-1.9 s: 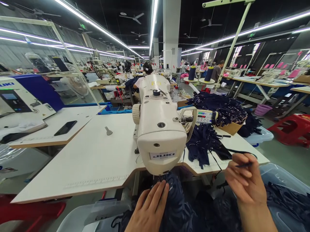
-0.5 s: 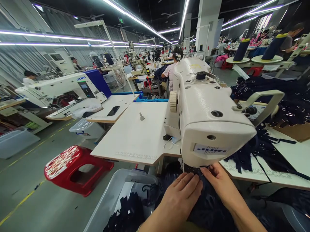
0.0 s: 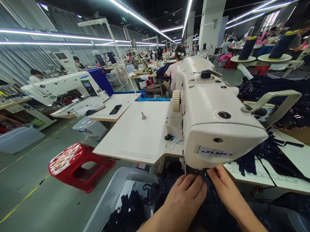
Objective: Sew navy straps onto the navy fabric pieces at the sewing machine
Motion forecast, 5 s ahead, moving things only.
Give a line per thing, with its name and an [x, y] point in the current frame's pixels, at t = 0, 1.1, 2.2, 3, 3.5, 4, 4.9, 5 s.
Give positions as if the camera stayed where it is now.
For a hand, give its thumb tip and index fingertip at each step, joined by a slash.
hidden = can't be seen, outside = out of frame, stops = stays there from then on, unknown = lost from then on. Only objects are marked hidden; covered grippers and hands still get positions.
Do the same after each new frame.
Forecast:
navy patterned fabric piece: [212, 209] [219, 205] [217, 206] [219, 205] [204, 191] [183, 192] [214, 217] [217, 223]
navy strap with slider: [206, 170] hidden hidden hidden hidden hidden [213, 191] [210, 192]
left hand: [203, 195]/[206, 183] [208, 190]/[205, 174] [208, 191]/[205, 177] [210, 188]/[204, 174] [188, 184]/[182, 177] unknown
right hand: [207, 166]/[203, 163] [199, 159]/[199, 160] [202, 160]/[196, 157] [201, 158]/[195, 154] [197, 155]/[192, 145] [201, 155]/[196, 152] [223, 193]/[218, 188] [215, 196]/[211, 194]

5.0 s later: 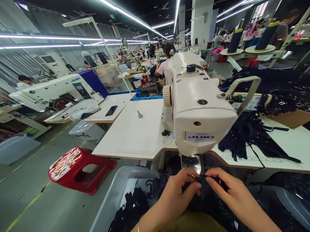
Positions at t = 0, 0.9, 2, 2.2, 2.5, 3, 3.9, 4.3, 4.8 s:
navy patterned fabric piece: [209, 201] [207, 204] [208, 203] [207, 199] [204, 204] [205, 208] [202, 199] [206, 192] [207, 190]
navy strap with slider: [202, 177] [199, 182] [207, 177] [209, 169] [217, 182] [226, 199] [204, 164] [198, 161] [199, 161]
left hand: [198, 183]/[199, 179] [191, 186]/[200, 181] [201, 189]/[192, 188] [199, 185]/[190, 185] [204, 187]/[196, 188] [202, 190]/[202, 192] [192, 186]/[198, 177] [191, 180]/[199, 172] [193, 175]/[196, 165]
right hand: [207, 180]/[204, 178] [201, 183]/[196, 185] [209, 177]/[207, 175] [215, 181]/[211, 177] [205, 185]/[206, 182] [209, 190]/[210, 194] [197, 167]/[196, 167] [198, 156]/[196, 153] [196, 151]/[192, 154]

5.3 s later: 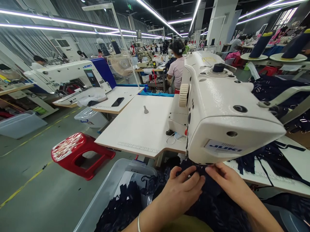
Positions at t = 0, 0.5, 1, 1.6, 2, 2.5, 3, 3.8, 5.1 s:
navy patterned fabric piece: [213, 203] [211, 212] [209, 215] [206, 213] [208, 206] [214, 200] [215, 199] [205, 189] [290, 206]
navy strap with slider: [206, 168] [215, 178] [223, 190] [214, 175] [206, 167] hidden hidden hidden hidden
left hand: [201, 189]/[206, 179] [207, 190]/[204, 184] [202, 194]/[207, 191] [204, 188]/[200, 182] [195, 190]/[203, 181] [202, 185]/[202, 170] [201, 184]/[201, 168] [201, 180]/[200, 166] [142, 171]/[147, 168]
right hand: [206, 165]/[206, 169] [212, 188]/[208, 189] [214, 198]/[210, 196] [207, 184]/[204, 181] [202, 169]/[203, 168] [202, 156]/[198, 155] [199, 154]/[198, 157] [200, 152]/[196, 148] [196, 179]/[194, 175]

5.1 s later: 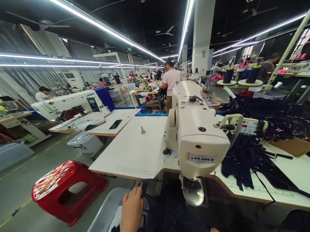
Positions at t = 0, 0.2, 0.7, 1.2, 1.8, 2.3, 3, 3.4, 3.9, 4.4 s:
navy patterned fabric piece with white label: [162, 213] [199, 217] outside outside [199, 229] [204, 219] [208, 219] stops
left hand: [140, 198]/[145, 194] [174, 223]/[179, 201] outside/[197, 229] outside [191, 203]/[190, 202] [195, 203]/[203, 193] [193, 195]/[196, 184] stops
right hand: [198, 202]/[195, 198] [206, 203]/[200, 205] [207, 212]/[208, 227] [207, 209]/[208, 219] [200, 205]/[194, 196] unknown

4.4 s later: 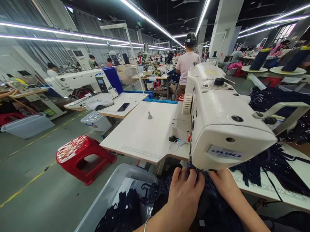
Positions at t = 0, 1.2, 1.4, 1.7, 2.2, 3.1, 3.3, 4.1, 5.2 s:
navy patterned fabric piece with white label: [213, 205] [213, 208] [213, 208] [211, 205] [207, 191] [200, 208] [203, 204] [207, 214] [203, 205]
navy strap with slider: hidden hidden hidden hidden hidden hidden hidden [300, 140] [289, 167]
left hand: [197, 182]/[202, 173] [201, 186]/[204, 176] [200, 186]/[204, 176] [201, 186]/[203, 175] [205, 191]/[202, 175] [210, 209]/[206, 200] [193, 183]/[193, 183] [204, 190]/[206, 181] [204, 190]/[207, 180]
right hand: [207, 166]/[205, 171] [208, 167]/[209, 171] [208, 167]/[208, 170] [208, 167]/[208, 170] [204, 172]/[200, 173] [206, 208]/[198, 207] [245, 171]/[236, 171] outside [286, 160]/[285, 159]

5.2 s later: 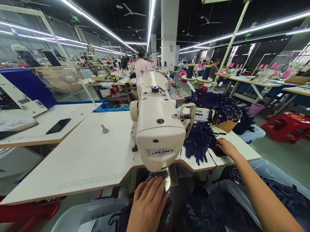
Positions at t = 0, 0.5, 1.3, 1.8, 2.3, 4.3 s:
navy patterned fabric piece with white label: [165, 209] [165, 222] [167, 214] [168, 211] [172, 210] [172, 208]
navy strap with slider: [217, 143] [183, 169] [169, 173] [169, 172] hidden hidden
left hand: [164, 194]/[166, 181] [164, 195]/[169, 186] [162, 195]/[167, 187] [162, 195]/[168, 187] [167, 195]/[167, 183] [171, 197]/[166, 179]
right hand: [214, 139]/[214, 138] [187, 162]/[182, 166] [166, 173]/[166, 170] [166, 173]/[165, 171] [167, 162]/[162, 158] unknown

